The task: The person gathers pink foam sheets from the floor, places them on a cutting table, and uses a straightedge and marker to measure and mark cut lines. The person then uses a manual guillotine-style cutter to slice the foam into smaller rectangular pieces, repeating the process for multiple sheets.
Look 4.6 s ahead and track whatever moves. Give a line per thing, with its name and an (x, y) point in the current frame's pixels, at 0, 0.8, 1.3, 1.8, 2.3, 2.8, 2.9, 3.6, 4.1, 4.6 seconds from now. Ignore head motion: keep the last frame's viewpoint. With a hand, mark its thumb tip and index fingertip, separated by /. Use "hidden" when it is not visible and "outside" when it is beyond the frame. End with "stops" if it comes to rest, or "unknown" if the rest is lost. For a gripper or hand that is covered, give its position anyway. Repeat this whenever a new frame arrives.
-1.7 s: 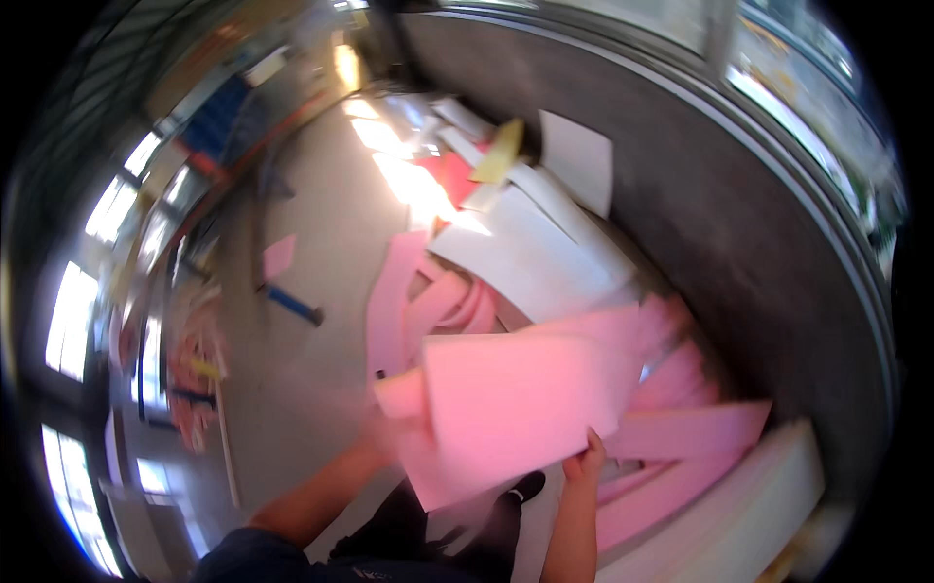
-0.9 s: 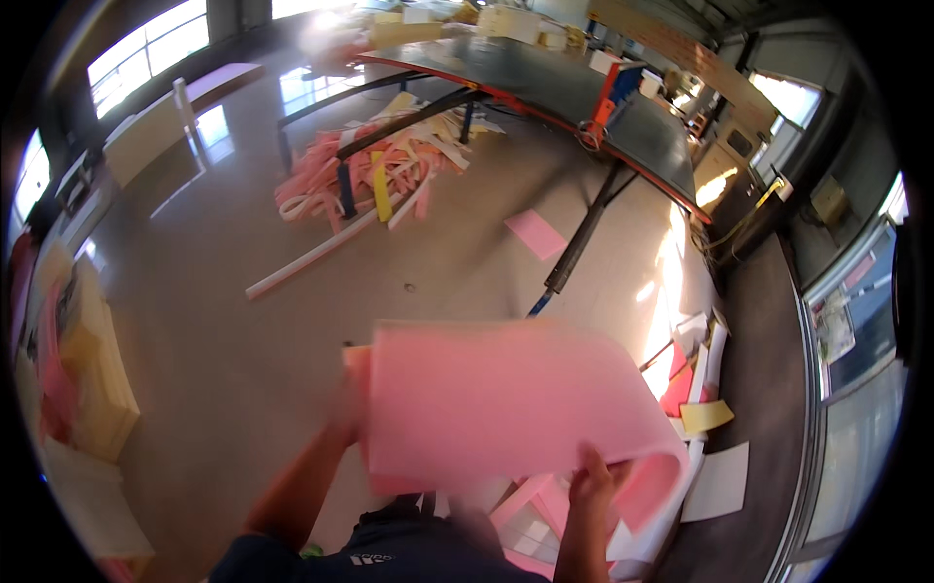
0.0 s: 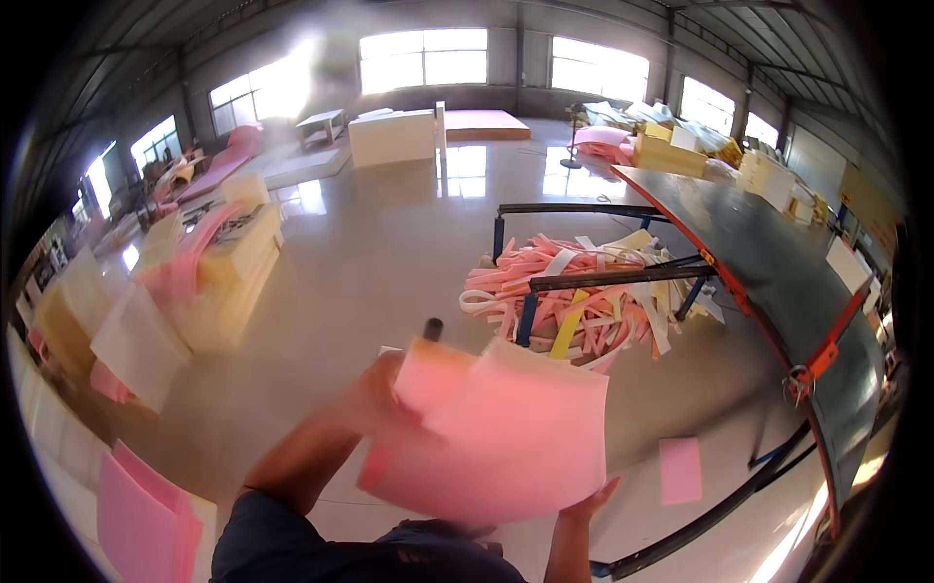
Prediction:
long pink foam sheet: (496, 434) (676, 283) (746, 228) (784, 233) (763, 300) (768, 294) (774, 289) (757, 248) (732, 228) (832, 271)
long pink foam sheet: (430, 372) hidden hidden hidden (832, 301) stops
black marker pen: (433, 331) (637, 193) (689, 179) (711, 173) (718, 226) (726, 259) (728, 254) (703, 209) (693, 216) (730, 276)
left hand: (445, 435)/(466, 379) (645, 247)/(649, 215) (678, 195)/(668, 184) (712, 170)/(712, 176) (720, 234)/(717, 234) (731, 265)/(728, 268) (733, 259)/(730, 260) (709, 212)/(708, 213) (702, 217)/(700, 219) (733, 282)/(730, 279)
right hand: (623, 473)/(595, 443) (736, 355)/(729, 345) (785, 261)/(788, 259) (791, 247)/(799, 249) (752, 288)/(749, 295) (779, 303)/(779, 308) (783, 293)/(784, 298) (763, 248)/(763, 250) (748, 276)/(748, 281) (768, 319)/(781, 315)

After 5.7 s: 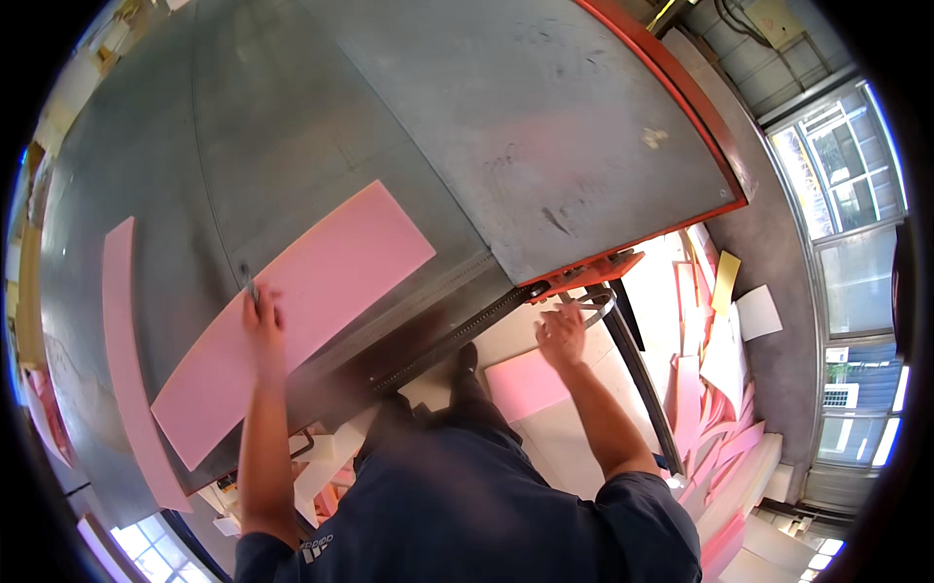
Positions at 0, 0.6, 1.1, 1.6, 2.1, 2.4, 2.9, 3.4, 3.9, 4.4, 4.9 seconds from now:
black marker pen: (251, 287) hidden hidden hidden hidden hidden hidden (724, 38) (722, 49) (672, 61) (615, 81)
red-edged metal guide fence: (555, 131) (588, 145) (603, 151) (600, 149) (597, 146) (592, 148) (582, 152) (619, 143) (540, 120) stops
left hand: (266, 293)/(268, 280) (704, 36)/(683, 23) (697, 46)/(684, 37) (698, 47)/(681, 36) (704, 54)/(687, 41) (706, 56)/(689, 45) (705, 57)/(687, 46) (697, 47)/(683, 32) (687, 60)/(682, 53) outside (605, 108)/(596, 91)
right hand: (534, 325)/(540, 317) (612, 262)/(617, 273) (593, 285)/(602, 296) (618, 261)/(614, 282) (603, 274)/(609, 294) (604, 274)/(611, 293) (607, 274)/(606, 287) (615, 223)/(605, 224) (628, 211)/(622, 213) (573, 396)/(568, 395) (536, 488)/(534, 484)

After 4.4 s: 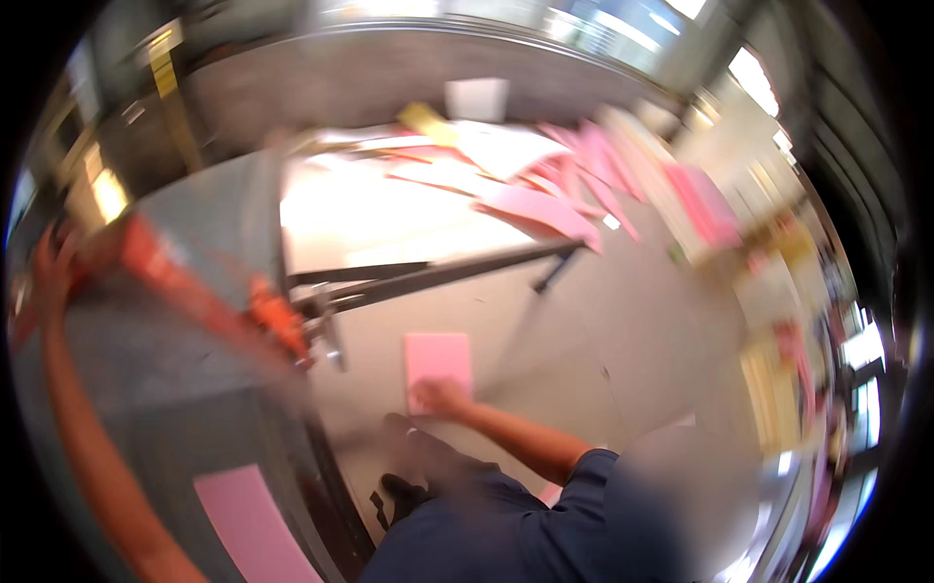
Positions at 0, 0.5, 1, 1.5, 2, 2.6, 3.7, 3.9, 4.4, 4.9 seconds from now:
long pink foam sheet: (255, 528) (255, 528) (255, 528) (255, 528) (255, 528) (255, 528) (179, 568) (174, 559) (173, 547) (185, 559)
black marker pen: (95, 222) (103, 291) (464, 457) (473, 466) outside outside outside outside outside outside
left hand: (60, 232)/(57, 218) (118, 317)/(115, 303) (472, 462)/(460, 469) (481, 470)/(470, 476) (399, 521)/(386, 521) outside outside outside outside outside
right hand: (421, 388)/(422, 389) (511, 448)/(509, 445) (565, 429)/(560, 428) (550, 444)/(545, 442) (540, 436)/(537, 433) (365, 499)/(375, 499) (206, 486)/(213, 491) (204, 476)/(211, 483) (204, 463)/(210, 468) (192, 449)/(197, 445)

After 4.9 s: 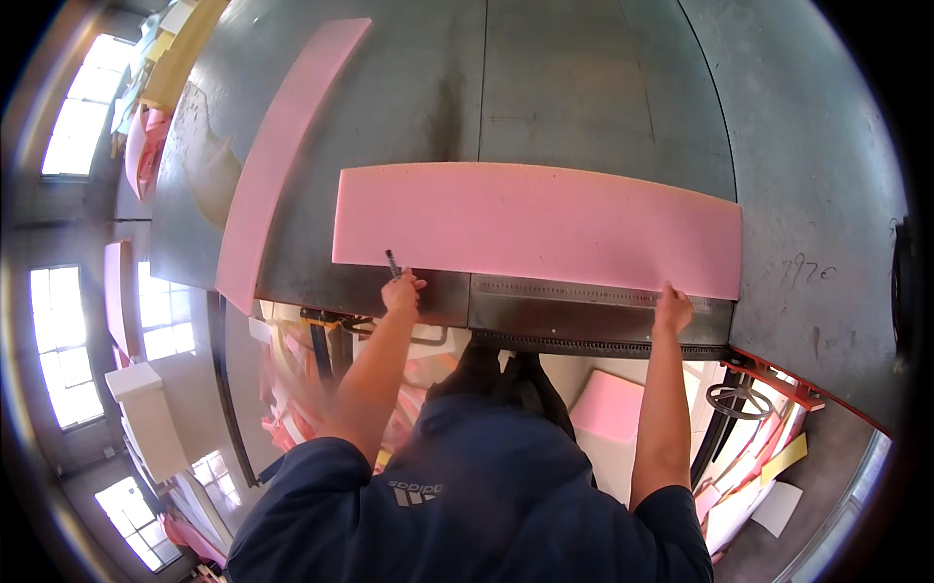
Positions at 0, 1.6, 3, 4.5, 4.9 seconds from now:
long pink foam sheet: (540, 223) (614, 175) (525, 164) (527, 188) (531, 216)
black marker pen: (393, 264) (385, 210) (387, 237) (394, 218) (392, 212)
gray sliding cutting table: (452, 95) (452, 95) (440, 41) (466, 41) (470, 33)
left hand: (409, 268)/(414, 279) (376, 218)/(380, 197) (387, 245)/(378, 224) (392, 225)/(385, 206) (390, 220)/(384, 203)
right hand: (666, 283)/(666, 290) (576, 246)/(599, 226) (582, 239)/(602, 215) (589, 232)/(609, 212) (589, 230)/(611, 213)

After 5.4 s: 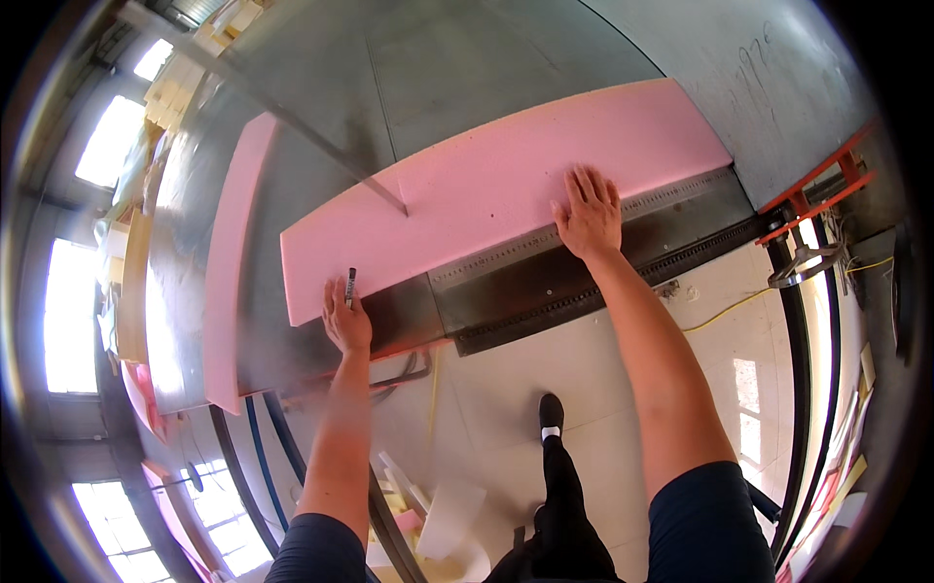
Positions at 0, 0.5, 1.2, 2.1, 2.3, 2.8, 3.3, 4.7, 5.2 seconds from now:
long pink foam sheet: (229, 255) (229, 255) (229, 255) (229, 255) (229, 255) (229, 255) (229, 255) (141, 268) outside
long pink foam sheet: (504, 185) (509, 168) (509, 191) (496, 202) (497, 205) (495, 204) (563, 165) (205, 221) (205, 221)
small pink foam offcut: hidden hidden hidden (372, 261) (377, 258) (371, 276) (309, 248) hidden (179, 369)
black marker pen: (350, 286) (346, 278) (360, 289) (359, 280) (354, 278) (306, 300) (224, 312) (49, 298) hidden
gray sliding cutting table: (379, 95) (383, 79) (360, 66) (344, 102) (347, 106) (360, 123) stops
left hand: (354, 292)/(341, 279) (351, 288)/(337, 276) (361, 294)/(347, 277) (361, 292)/(348, 278) (356, 287)/(345, 276) (323, 300)/(300, 309) (235, 297)/(241, 309) (60, 280)/(66, 274) (305, 273)/(306, 259)
right hand: (561, 202)/(575, 172) (555, 205)/(572, 172) (561, 209)/(576, 172) (535, 205)/(528, 150) (495, 224)/(458, 161) (479, 224)/(447, 172) (571, 171)/(607, 180) (166, 256)/(152, 210) unknown

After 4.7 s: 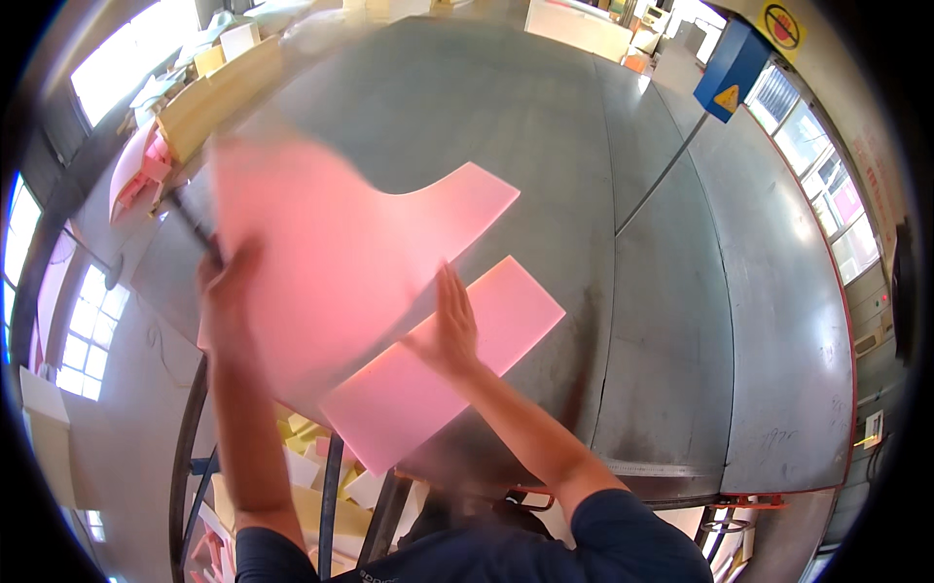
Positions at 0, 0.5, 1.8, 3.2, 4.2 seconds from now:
long pink foam sheet: (336, 255) (725, 99) (589, 382) (585, 384) (606, 397)
black marker pen: (193, 226) hidden (407, 338) hidden (534, 395)
left hand: (257, 241)/(262, 220) (481, 396)/(487, 385) (419, 350)/(412, 345) (451, 359)/(448, 356) (525, 397)/(534, 389)

